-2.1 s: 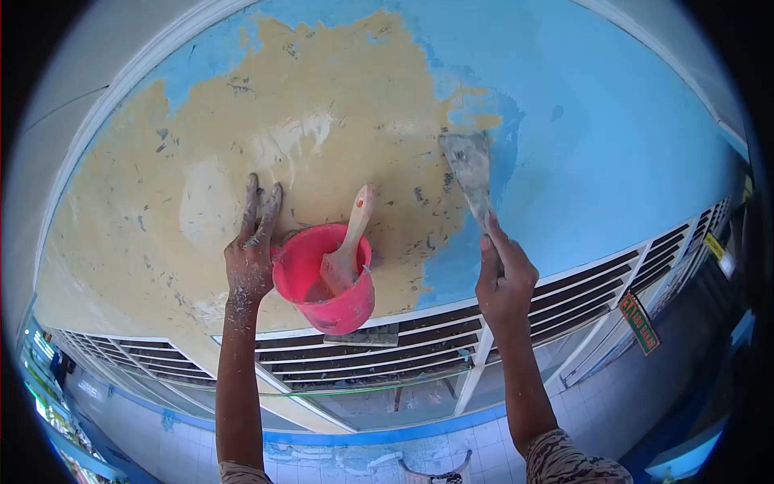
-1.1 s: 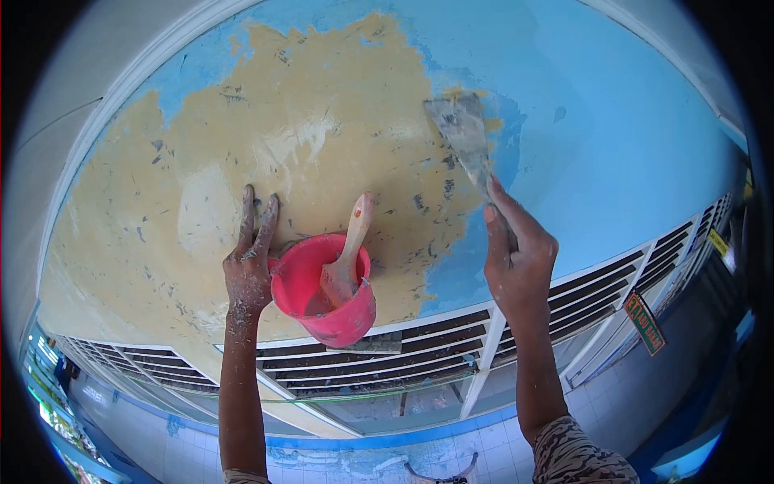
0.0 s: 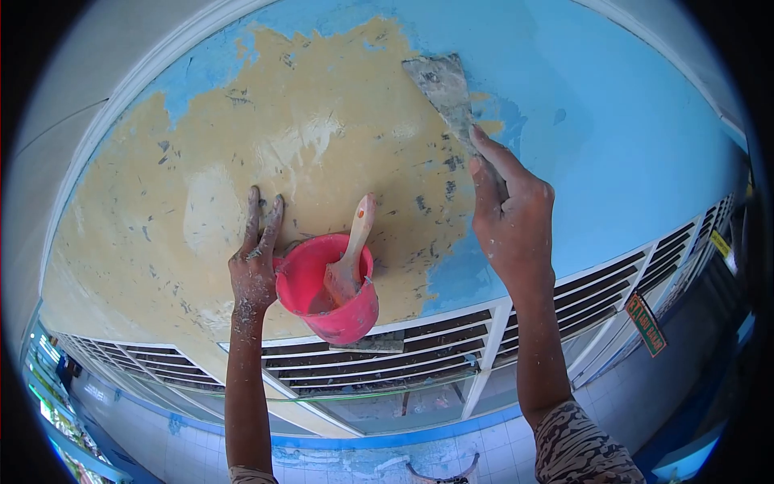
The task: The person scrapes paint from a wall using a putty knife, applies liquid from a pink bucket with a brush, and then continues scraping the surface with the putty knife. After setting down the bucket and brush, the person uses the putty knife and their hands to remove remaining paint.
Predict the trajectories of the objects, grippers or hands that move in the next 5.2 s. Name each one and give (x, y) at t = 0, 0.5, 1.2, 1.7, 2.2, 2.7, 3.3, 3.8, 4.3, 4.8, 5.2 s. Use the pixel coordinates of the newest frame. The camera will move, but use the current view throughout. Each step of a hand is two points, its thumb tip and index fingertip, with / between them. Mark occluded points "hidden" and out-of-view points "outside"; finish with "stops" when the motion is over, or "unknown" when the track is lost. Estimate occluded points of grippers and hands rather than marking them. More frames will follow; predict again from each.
metal putty knife: (453, 106) (465, 143) (433, 41) (485, 167) (496, 175) (491, 145) (484, 105) (490, 137) (484, 165) (468, 115) (433, 86)
right hand: (477, 163)/(477, 132) (487, 206)/(487, 175) (464, 95)/(459, 65) (498, 229)/(504, 197) (510, 239)/(515, 209) (508, 202)/(511, 171) (507, 166)/(503, 134) (508, 187)/(510, 156) (502, 219)/(503, 186) (492, 175)/(492, 139) (464, 136)/(460, 103)

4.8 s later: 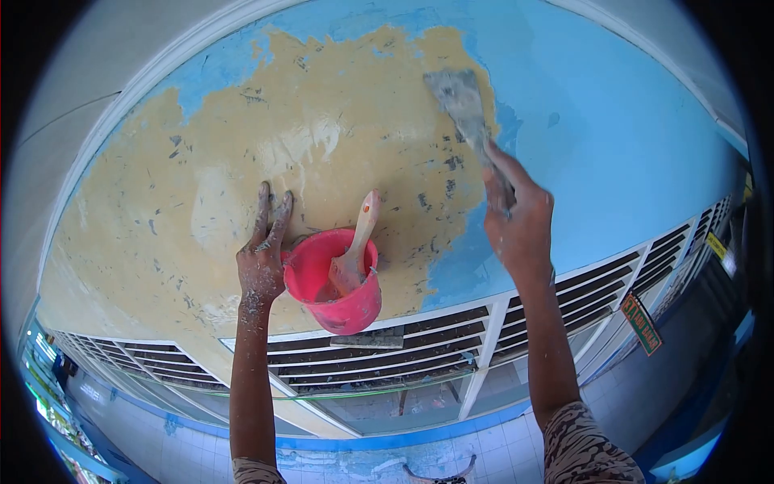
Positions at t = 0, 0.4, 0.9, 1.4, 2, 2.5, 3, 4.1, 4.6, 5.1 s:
metal putty knife: (468, 117) (437, 90) (401, 54) (387, 74) (483, 242) (484, 260) (501, 216) (509, 190) (507, 215) (489, 241)
right hand: (490, 172)/(490, 140) (465, 136)/(461, 106) (431, 103)/(425, 77) (413, 118)/(408, 91) (489, 294)/(497, 270) (483, 310)/(494, 287) (501, 270)/(510, 246) (510, 243)/(520, 218) (511, 258)/(519, 235) (492, 288)/(502, 265)

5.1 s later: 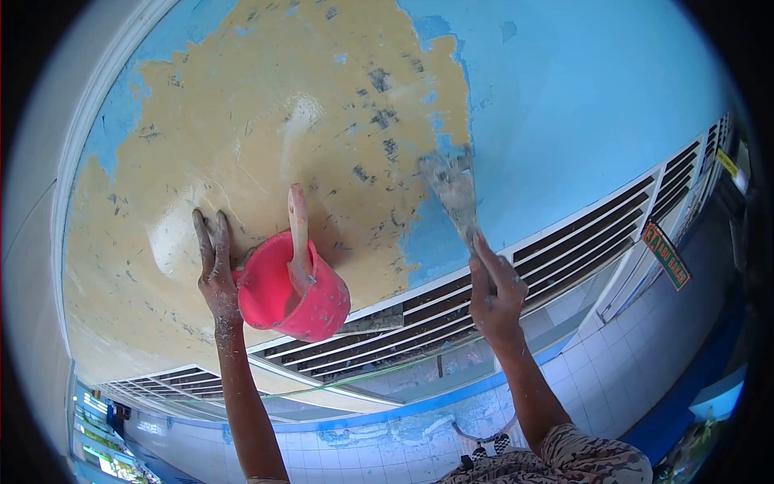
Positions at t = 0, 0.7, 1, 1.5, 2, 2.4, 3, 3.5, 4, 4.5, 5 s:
metal putty knife: (458, 203) (442, 135) (431, 107) (449, 255) (450, 195) (450, 201) (456, 236) (462, 246) (463, 250) (458, 225) (461, 172)
right hand: (475, 260)/(480, 232) (466, 211)/(470, 173) (451, 177)/(457, 142) (457, 307)/(462, 288) (457, 262)/(465, 235) (458, 266)/(463, 238) (462, 292)/(467, 270) (471, 299)/(474, 277) (475, 298)/(476, 278) (472, 279)/(474, 256) (476, 244)/(482, 217)

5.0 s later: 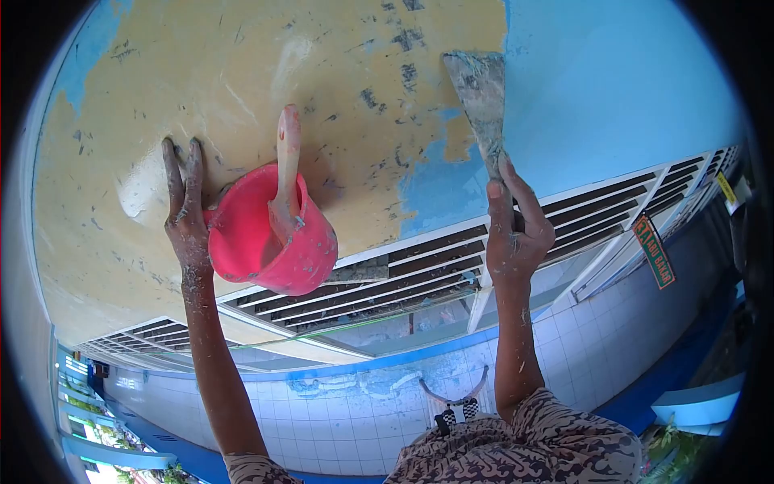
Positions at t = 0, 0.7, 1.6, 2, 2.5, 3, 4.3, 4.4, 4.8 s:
metal putty knife: (485, 116) (498, 125) (500, 138) (511, 107) (514, 142) (528, 116) (594, 4) (581, 62) outside
right hand: (492, 198)/(503, 169) (503, 202)/(511, 175) (504, 206)/(513, 182) (517, 177)/(528, 151) (518, 202)/(526, 176) (533, 179)/(543, 155) (612, 57)/(606, 45) (593, 122)/(592, 105) (585, 20)/(585, 0)

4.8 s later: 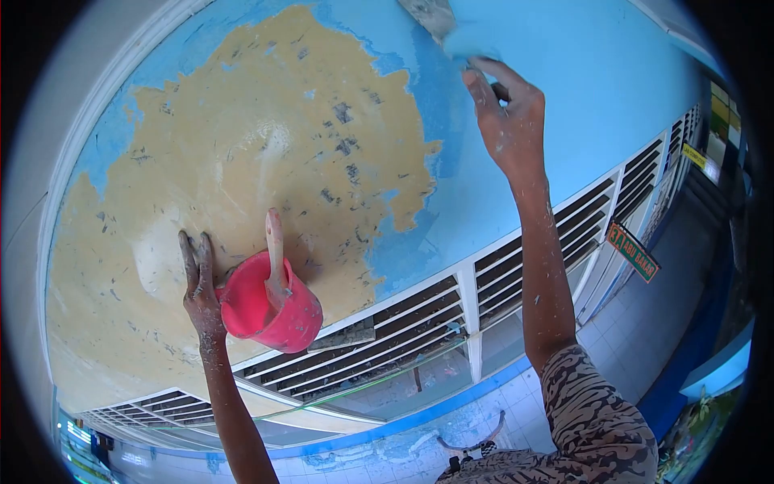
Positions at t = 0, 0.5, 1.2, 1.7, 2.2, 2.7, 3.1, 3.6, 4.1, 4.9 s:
metal putty knife: (439, 24) (418, 57) (466, 200) (460, 232) (449, 250) (439, 280) (436, 277) (425, 292) (422, 263) (417, 288)
right hand: (471, 87)/(471, 66) (449, 113)/(450, 93) (477, 249)/(482, 226) (464, 278)/(472, 259) (455, 293)/(460, 274) (442, 320)/(448, 304) (440, 314)/(445, 297) (432, 336)/(435, 318) (429, 306)/(433, 288) (429, 327)/(429, 311)

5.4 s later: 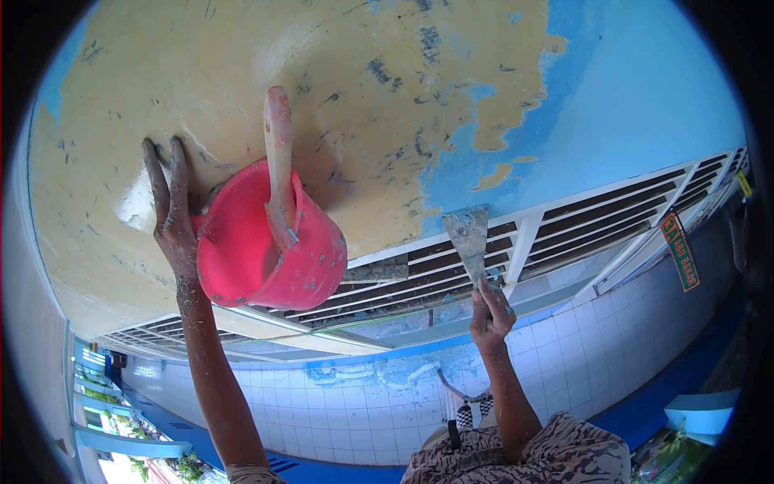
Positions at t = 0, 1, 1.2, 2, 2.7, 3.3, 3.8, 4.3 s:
metal putty knife: (472, 249) (474, 253) (472, 248) (490, 253) (453, 206) (485, 240) (445, 199) (490, 238)
right hand: (477, 292)/(481, 278) (481, 298)/(486, 281) (479, 293)/(483, 275) (497, 299)/(502, 281) (478, 271)/(479, 250) (497, 289)/(498, 272) (475, 258)/(473, 237) (502, 288)/(504, 270)

